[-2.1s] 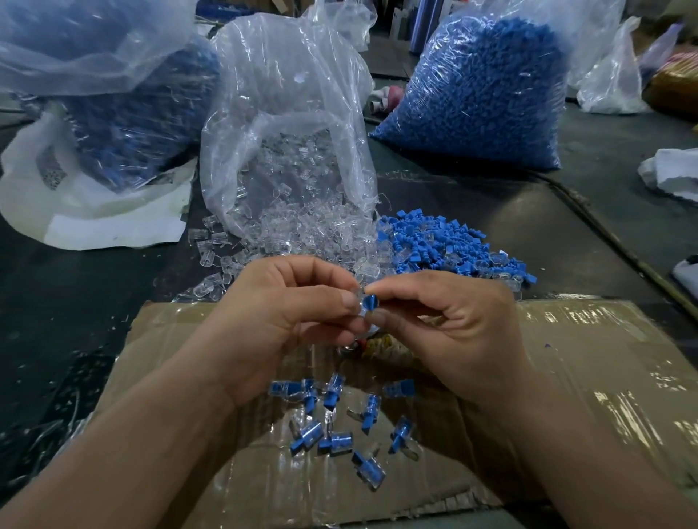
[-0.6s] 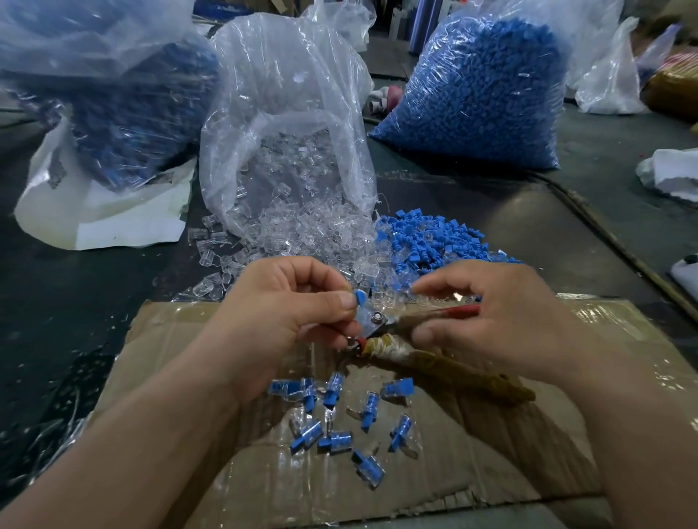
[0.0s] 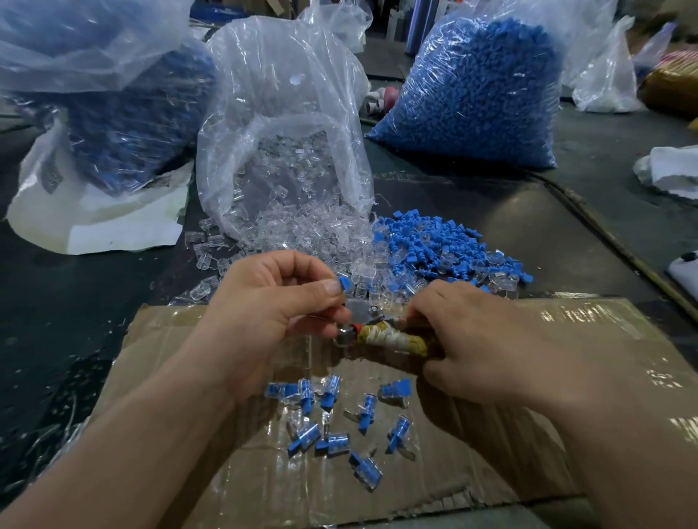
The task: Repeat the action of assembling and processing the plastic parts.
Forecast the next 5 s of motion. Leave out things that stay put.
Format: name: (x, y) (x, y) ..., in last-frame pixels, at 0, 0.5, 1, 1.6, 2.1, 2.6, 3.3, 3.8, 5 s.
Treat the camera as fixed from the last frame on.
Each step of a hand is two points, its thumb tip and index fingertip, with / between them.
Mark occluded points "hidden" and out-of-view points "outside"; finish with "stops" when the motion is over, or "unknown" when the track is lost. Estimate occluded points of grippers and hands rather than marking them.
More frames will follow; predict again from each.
crimping pliers with taped handles: (399, 336) (426, 263) (395, 288) (396, 295) (404, 295) (398, 335) (371, 342) stops
blue and clear plastic clip: (344, 285) (328, 262) (328, 263) (326, 261) (325, 254) (402, 393) (392, 398) stops
small clear plastic housing: hidden hidden hidden hidden hidden hidden hidden (316, 278) (340, 282)
left hand: (339, 302)/(344, 293) (325, 280)/(327, 273) (323, 278)/(324, 268) (327, 273)/(325, 269) (327, 267)/(325, 263) (405, 395)/(410, 383) (320, 286)/(324, 249) (314, 273)/(317, 276) (344, 293)/(340, 275)
right hand: (403, 352)/(403, 319) (419, 290)/(434, 279) (399, 323)/(384, 289) (379, 317)/(396, 315) (400, 327)/(400, 300) (390, 381)/(383, 305) (437, 263)/(447, 277) (457, 245)/(466, 262) (369, 294)/(382, 311)

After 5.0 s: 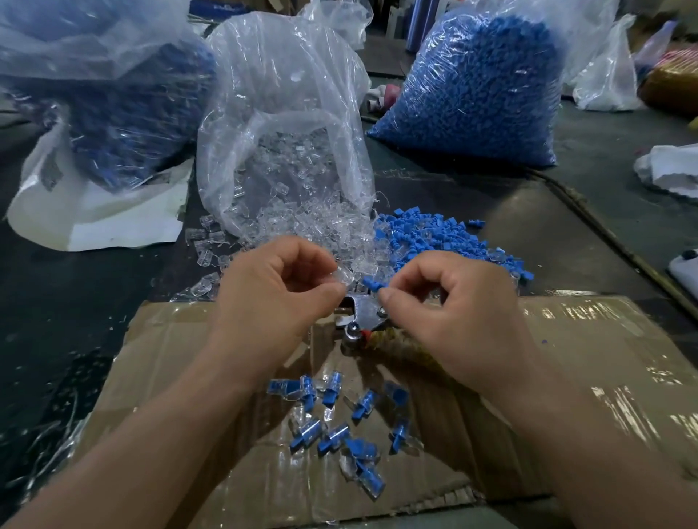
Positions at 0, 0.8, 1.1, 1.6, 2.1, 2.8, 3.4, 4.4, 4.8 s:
crimping pliers with taped handles: (387, 340) (387, 340) (387, 340) (387, 340) (387, 340) (401, 340) (409, 298) (404, 283) (399, 287)
small blue plastic insert: (372, 285) (364, 290) (361, 290) (364, 293) (362, 299) (352, 280) (339, 266) (336, 252) (332, 252)
small clear plastic housing: (342, 279) (355, 286) (353, 285) (357, 292) (357, 297) (347, 277) (342, 273) (342, 256) (338, 255)
left hand: (347, 290)/(343, 272) (362, 309)/(365, 290) (367, 308)/(362, 290) (344, 313)/(356, 305) (361, 317)/(363, 303) (348, 298)/(350, 291) (335, 284)/(335, 277) (331, 261)/(330, 260) (328, 261)/(327, 259)
right hand: (372, 291)/(385, 308) (355, 297)/(346, 250) (348, 302)/(354, 248) (360, 299)/(358, 255) (359, 301)/(351, 270) (420, 410)/(389, 295) (418, 303)/(411, 295) (400, 309)/(402, 299) (389, 307)/(406, 306)

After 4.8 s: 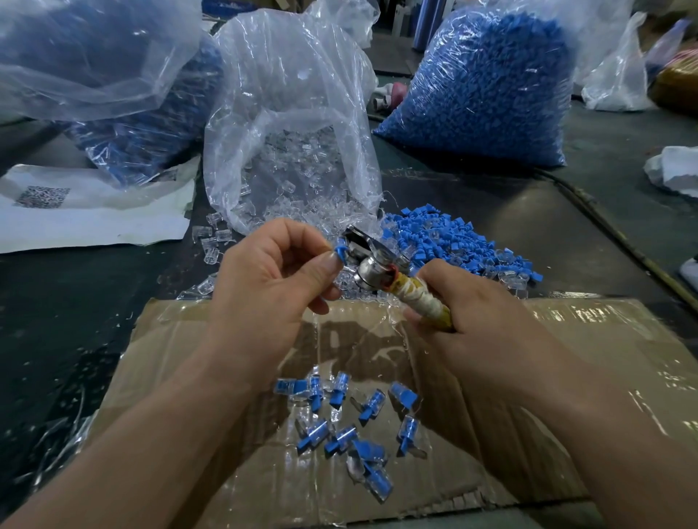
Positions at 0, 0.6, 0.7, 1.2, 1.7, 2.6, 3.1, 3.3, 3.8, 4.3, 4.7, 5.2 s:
crimping pliers with taped handles: (408, 288) (411, 297) (403, 317) (417, 329) (419, 343) stops
small blue plastic insert: (340, 252) (329, 241) (351, 248) (407, 401) (391, 428) stops
small clear plastic housing: (347, 255) (328, 248) (350, 253) (373, 336) (396, 419) stops
small blue plastic insert: hidden hidden hidden hidden hidden hidden hidden hidden (467, 261) (391, 279) (373, 286) (369, 295)
small clear plastic housing: hidden hidden hidden hidden hidden (330, 268) (340, 275) (342, 276) (349, 270) (358, 291) (355, 293) (361, 293)
left hand: (337, 261)/(336, 258) (332, 253)/(329, 252) (351, 263)/(349, 258) (429, 385)/(423, 376) (316, 271)/(333, 236) (342, 274)/(347, 260) (351, 282)/(355, 268) (353, 283)/(357, 269) (357, 283)/(360, 258) (355, 295)/(380, 279) (360, 303)/(375, 282) (362, 305)/(381, 264)
right hand: (397, 307)/(415, 307) (411, 320)/(414, 303) (408, 333)/(414, 316) (401, 344)/(398, 297) (470, 248)/(477, 261) (497, 278)/(479, 266) (473, 285)/(468, 282) (455, 284)/(451, 276) (455, 254)/(466, 250) (386, 292)/(383, 270) (371, 295)/(372, 284) (352, 309)/(361, 292)

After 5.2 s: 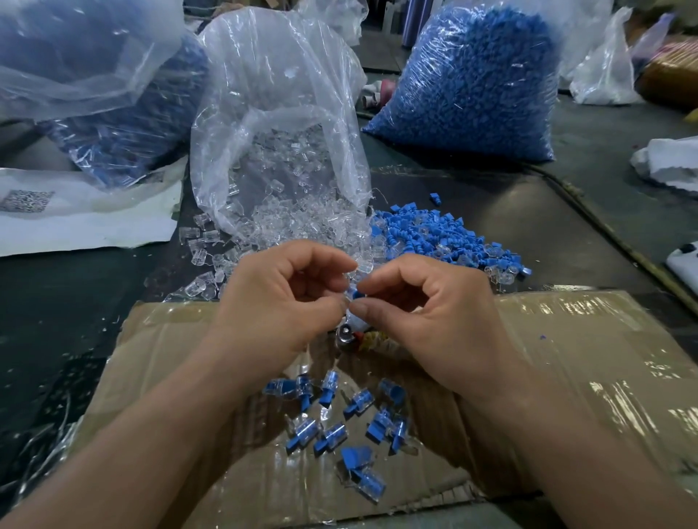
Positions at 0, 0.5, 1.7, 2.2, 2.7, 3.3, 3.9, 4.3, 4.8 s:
crimping pliers with taped handles: (380, 342) (380, 342) (380, 342) (380, 342) (380, 342) (395, 309) (399, 282) (396, 286) (395, 292)
small blue plastic insert: (356, 292) (363, 283) (357, 295) (357, 299) (337, 276) (329, 264) (325, 255) (327, 257) (326, 261)
small clear plastic housing: (348, 291) (354, 283) (350, 291) (351, 295) (333, 274) (330, 272) (330, 263) stops
left hand: (350, 303)/(366, 261) (364, 304)/(364, 290) (357, 310)/(361, 293) (355, 310)/(360, 294) (335, 290)/(341, 279) (322, 283)/(326, 276) (323, 269)/(322, 261) (325, 271)/(323, 264) (321, 273)/(321, 269)
right hand: (339, 307)/(347, 290) (355, 295)/(348, 264) (352, 301)/(344, 266) (352, 300)/(345, 273) (430, 369)/(397, 288) (407, 313)/(402, 305) (397, 304)/(387, 264) (394, 314)/(395, 290) (382, 313)/(406, 309)

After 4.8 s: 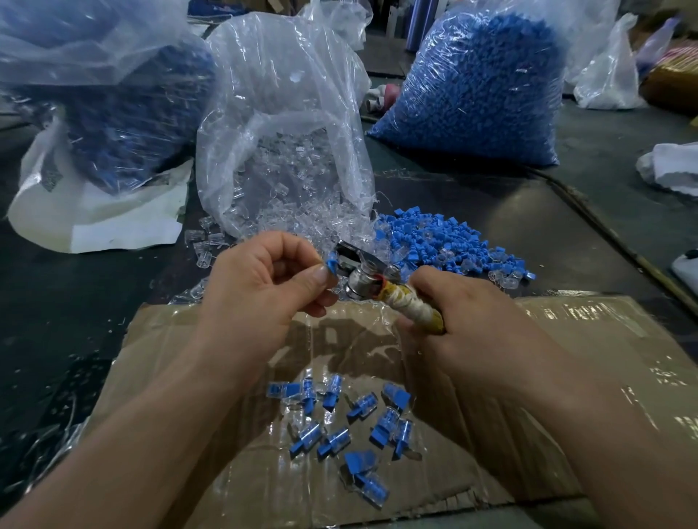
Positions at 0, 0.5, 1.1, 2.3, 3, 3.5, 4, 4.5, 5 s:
crimping pliers with taped handles: (399, 297) (404, 295) (408, 341) (394, 346) stops
small blue plastic insert: (330, 265) (335, 268) (398, 398) hidden hidden hidden hidden hidden hidden
small clear plastic housing: (337, 269) (340, 272) (398, 385) hidden hidden hidden hidden hidden hidden
small blue plastic insert: hidden hidden hidden hidden hidden hidden (400, 277) (380, 284) (387, 287)
small clear plastic housing: hidden hidden hidden (306, 276) (334, 257) (345, 261) (366, 285) (370, 281) (379, 290)
left hand: (325, 277)/(326, 274) (329, 276)/(330, 273) (399, 389)/(413, 370) (315, 272)/(309, 261) (345, 261)/(336, 255) (351, 265)/(348, 259) (368, 296)/(369, 284) (374, 284)/(371, 278) (384, 296)/(388, 288)
right hand: (386, 317)/(410, 313) (390, 317)/(402, 307) (392, 397)/(388, 312) (443, 259)/(443, 261) (434, 270)/(432, 265) (445, 259)/(433, 250) (389, 281)/(384, 270) (378, 288)/(381, 265) (378, 293)/(390, 292)

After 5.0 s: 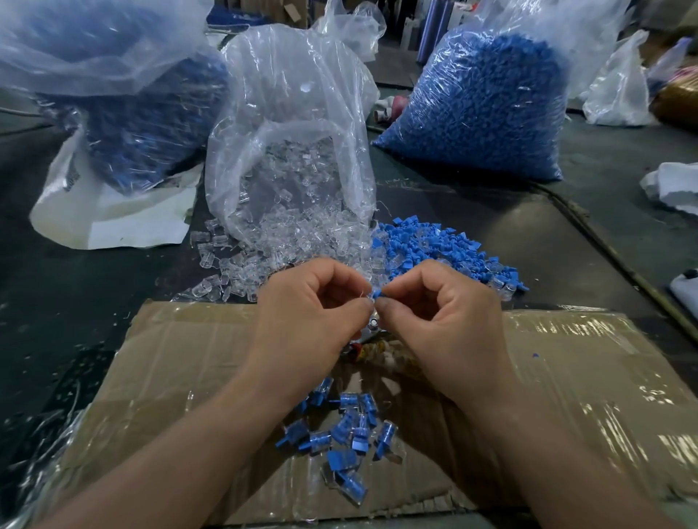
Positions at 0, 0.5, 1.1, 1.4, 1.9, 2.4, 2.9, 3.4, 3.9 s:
crimping pliers with taped handles: (373, 349) (373, 349) (373, 349) (373, 349) (373, 349) (373, 349) (397, 353) (410, 306) (409, 283)
small blue plastic insert: (376, 293) (373, 299) (388, 311) (386, 310) (385, 310) (381, 310) (359, 279) (336, 254) (344, 258)
small clear plastic housing: (369, 296) (366, 297) (381, 308) (377, 308) (378, 307) (376, 307) (357, 289) (337, 261) (348, 264)
left hand: (374, 302)/(377, 295) (367, 309)/(374, 303) (388, 329)/(390, 320) (373, 324)/(384, 318) (380, 327)/(383, 318) (382, 327)/(384, 318) (356, 294)/(351, 286) (334, 270)/(332, 262) (338, 266)/(342, 265)
right hand: (369, 299)/(378, 298) (360, 308)/(363, 271) (374, 325)/(370, 283) (372, 325)/(369, 282) (373, 323)/(372, 284) (365, 325)/(366, 289) (401, 409)/(386, 320) (422, 305)/(417, 301) (402, 305)/(395, 273)

